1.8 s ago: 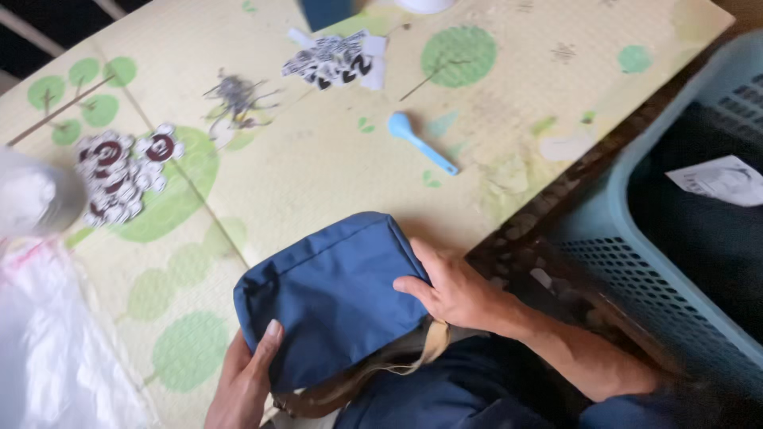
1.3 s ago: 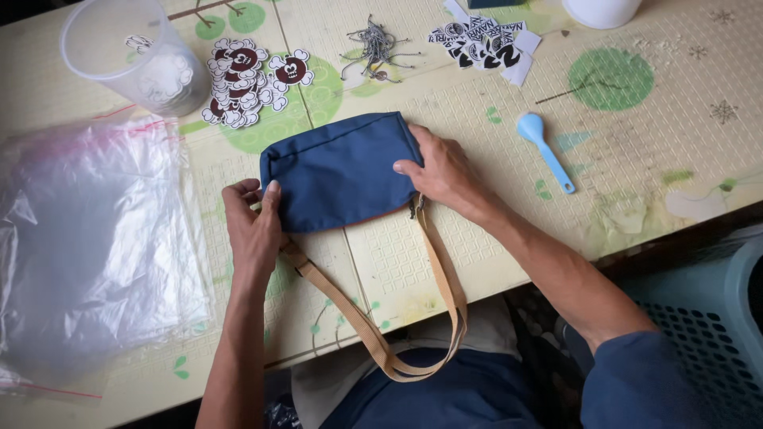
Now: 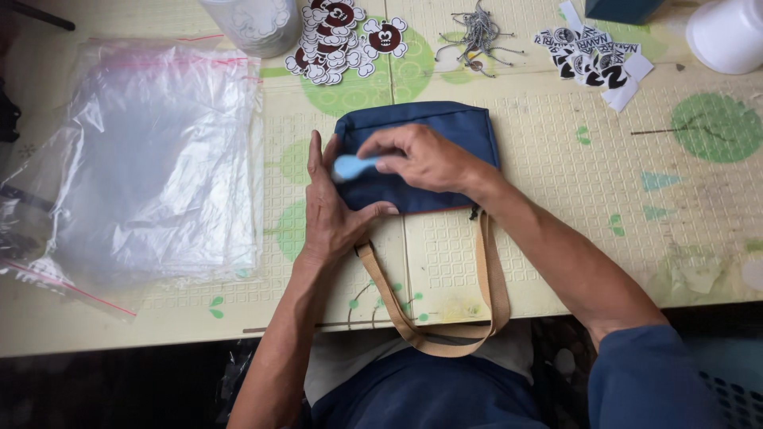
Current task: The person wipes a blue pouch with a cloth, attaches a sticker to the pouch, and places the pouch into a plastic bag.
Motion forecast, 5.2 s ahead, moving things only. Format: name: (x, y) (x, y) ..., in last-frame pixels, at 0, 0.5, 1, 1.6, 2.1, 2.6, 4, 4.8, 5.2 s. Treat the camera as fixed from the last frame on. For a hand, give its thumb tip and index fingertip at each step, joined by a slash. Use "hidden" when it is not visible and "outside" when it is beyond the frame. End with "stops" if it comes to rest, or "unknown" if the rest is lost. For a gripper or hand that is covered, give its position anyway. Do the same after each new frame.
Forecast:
navy blue pouch with tan strap: (411, 161) (420, 155) (423, 156) (419, 163) (407, 151) (420, 157) (424, 165) stops
small light blue brush: (370, 163) (494, 114) (515, 122) (448, 138) (397, 194) (398, 204) (528, 134) (507, 219) (543, 237)
left hand: (395, 208)/(306, 131) (414, 211)/(342, 139) (419, 225)/(344, 137) (415, 230)/(336, 132) (329, 192)/(309, 133) (326, 188)/(328, 134) (416, 207)/(367, 153) (416, 220)/(368, 156) (400, 196)/(383, 202)
right hand: (376, 163)/(357, 159) (500, 123)/(489, 117) (525, 125)/(509, 120) (456, 144)/(441, 133) (407, 195)/(386, 191) (402, 206)/(390, 205) (535, 147)/(521, 140) (515, 232)/(508, 225) (559, 255)/(547, 223)

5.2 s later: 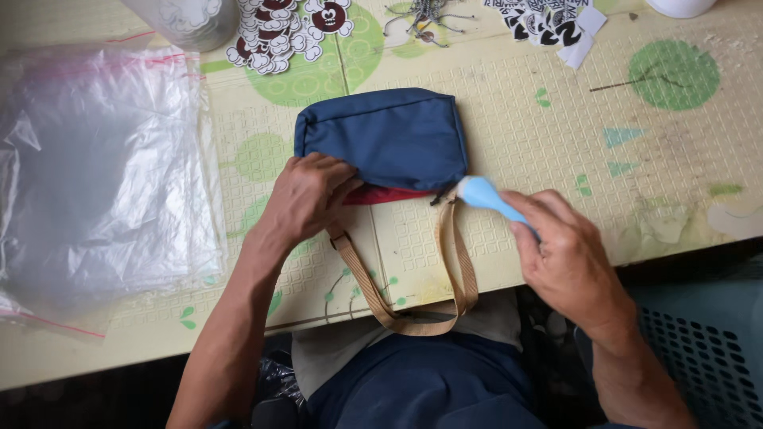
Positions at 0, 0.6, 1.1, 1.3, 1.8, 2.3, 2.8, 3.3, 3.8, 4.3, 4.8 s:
navy blue pouch with tan strap: (381, 143) (383, 139) (385, 142) (385, 140) (389, 142) (375, 147) (476, 106) (377, 154) (372, 152) stops
small light blue brush: (501, 205) (439, 191) (448, 208) (424, 188) (424, 269) (495, 191) (525, 191) (481, 111) (324, 154) (383, 92) (465, 169)
left hand: (357, 181)/(341, 190) (354, 168)/(352, 178) (359, 170)/(353, 181) (363, 168)/(354, 182) (404, 162)/(364, 165) (466, 170)/(448, 150) (415, 125)/(413, 131) (296, 177)/(267, 152) (307, 201)/(291, 185) (357, 207)/(308, 184) (361, 206)/(309, 182)
right hand: (518, 221)/(503, 191) (440, 211)/(430, 194) (480, 229)/(449, 212) (443, 213)/(420, 193) (439, 269)/(407, 263) (509, 192)/(500, 203) (536, 153)/(503, 173) (481, 123)/(486, 123) (333, 152)/(312, 148) (394, 96)/(384, 99) (481, 168)/(461, 171)

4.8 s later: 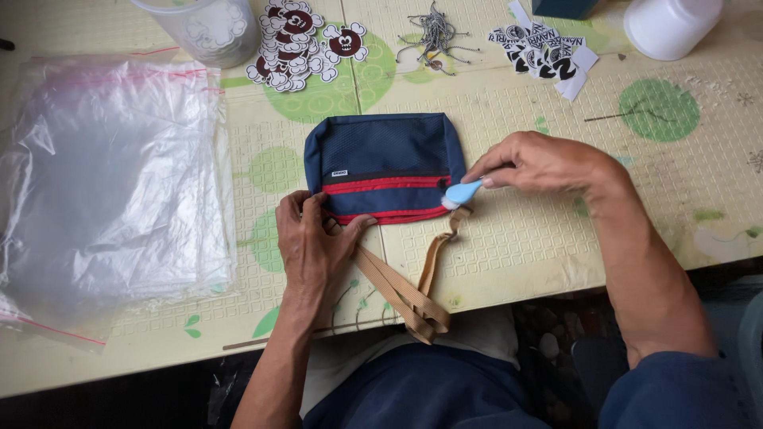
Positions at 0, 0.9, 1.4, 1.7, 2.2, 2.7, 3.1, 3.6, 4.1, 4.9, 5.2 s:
navy blue pouch with tan strap: (385, 167) (380, 178) (376, 168) (381, 169) (381, 168) (385, 163) (387, 160) (384, 164) (379, 171) (381, 159) (371, 174)
small light blue brush: (473, 187) (373, 161) (360, 191) (453, 190) (425, 202) (484, 186) (475, 108) (387, 103) (318, 153) (303, 206) (349, 123)
left hand: (373, 220)/(324, 195) (378, 225)/(314, 186) (376, 226)/(310, 189) (374, 228)/(311, 188) (373, 227)/(312, 192) (454, 213)/(415, 156) (456, 220)/(432, 168) (436, 200)/(410, 154) (432, 201)/(408, 154) (413, 183)/(394, 156) (347, 135)/(372, 146)
right hand: (489, 187)/(469, 189) (381, 168)/(365, 161) (369, 190)/(355, 189) (461, 186)/(448, 185) (438, 208)/(425, 210) (491, 191)/(474, 175) (475, 117)/(466, 99) (393, 97)/(381, 99) (325, 147)/(307, 151) (309, 196)/(285, 203) (366, 133)/(346, 105)

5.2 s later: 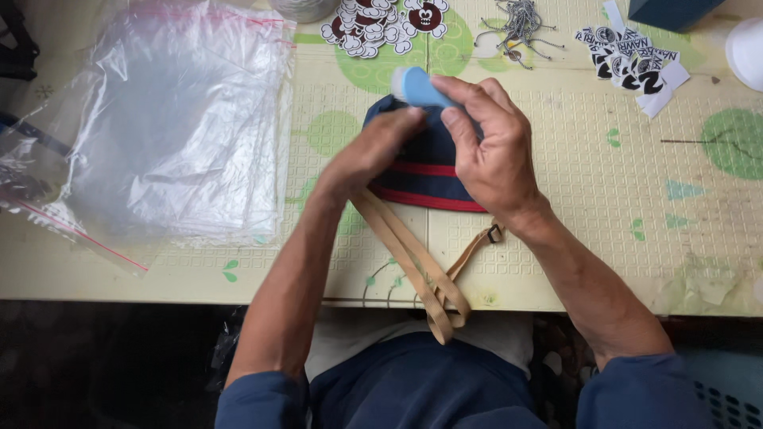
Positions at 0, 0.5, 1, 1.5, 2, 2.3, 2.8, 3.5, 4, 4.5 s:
small light blue brush: (436, 95) (387, 199) (411, 256) (453, 162) (429, 168) (381, 202) (365, 214) (366, 267) (420, 198) (546, 213)
left hand: (421, 110)/(441, 126) (347, 50)/(417, 115) (367, 63)/(421, 115) (398, 201)/(380, 173) (364, 188)/(361, 176) (349, 185)/(351, 181) (345, 192)/(350, 184) (346, 198)/(353, 186) (383, 176)/(384, 170) (388, 175)/(381, 178)
right hand: (451, 108)/(439, 75) (399, 202)/(379, 197) (424, 248)/(394, 250) (462, 170)/(447, 153) (439, 181)/(422, 162) (389, 217)/(372, 203) (375, 218)/(355, 204) (377, 266)/(355, 257) (445, 203)/(413, 191) (554, 235)/(542, 206)

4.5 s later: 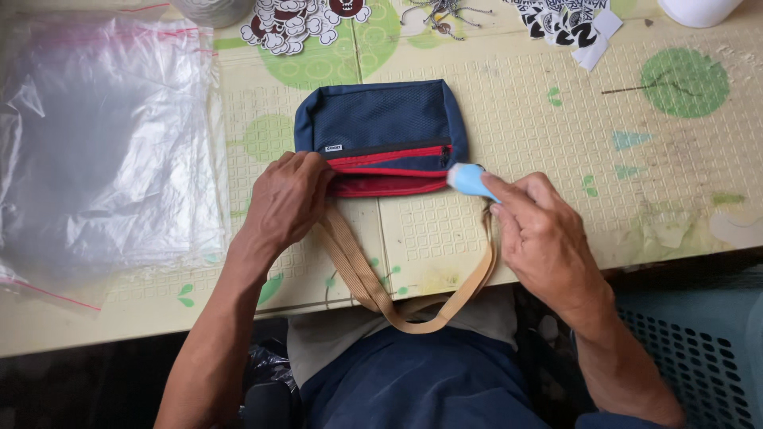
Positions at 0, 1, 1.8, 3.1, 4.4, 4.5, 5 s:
navy blue pouch with tan strap: (381, 136) (383, 136) (381, 136) (381, 129) (387, 119) stops
small light blue brush: (484, 187) (452, 263) (489, 168) (463, 238) (505, 128) (507, 134) (516, 151)
left hand: (328, 173)/(321, 177) (346, 185)/(331, 187) (443, 171)/(459, 155) (451, 153)/(463, 142) (464, 170)/(471, 150) (468, 167)/(476, 152) (466, 164)/(477, 141)
right hand: (496, 208)/(479, 181) (464, 261)/(434, 251) (496, 180)/(481, 161) (473, 242)/(452, 230) (511, 142)/(521, 134) (504, 151)/(525, 140) (518, 162)/(522, 153)

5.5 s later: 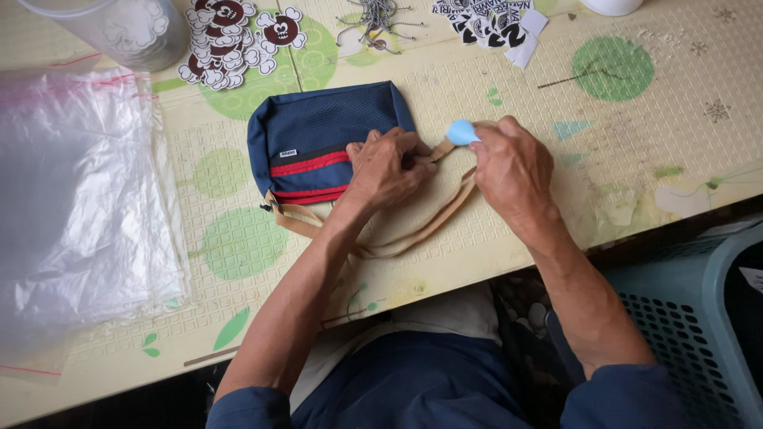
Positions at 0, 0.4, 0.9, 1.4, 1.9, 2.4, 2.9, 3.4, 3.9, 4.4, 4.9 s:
small light blue brush: (472, 137) (488, 130) (501, 121) (437, 155) (419, 182) (465, 132) (476, 158) (499, 133) (507, 145) stops
left hand: (426, 172)/(428, 158) (425, 168)/(429, 158) (435, 164)/(426, 160) (400, 178)/(410, 131) (396, 159)/(413, 132) (386, 164)/(409, 126) (359, 193)/(359, 165) (345, 192)/(337, 182) (345, 189)/(337, 183) (321, 165)/(322, 166) (252, 194)/(268, 188)
right hand: (473, 147)/(475, 135) (491, 145)/(493, 137) (507, 132)/(511, 127) (443, 162)/(439, 155) (428, 193)/(425, 190) (453, 144)/(461, 137) (465, 164)/(466, 160) (456, 159)/(461, 136) (393, 130)/(396, 113) (395, 168)/(387, 159) (308, 201)/(304, 195)

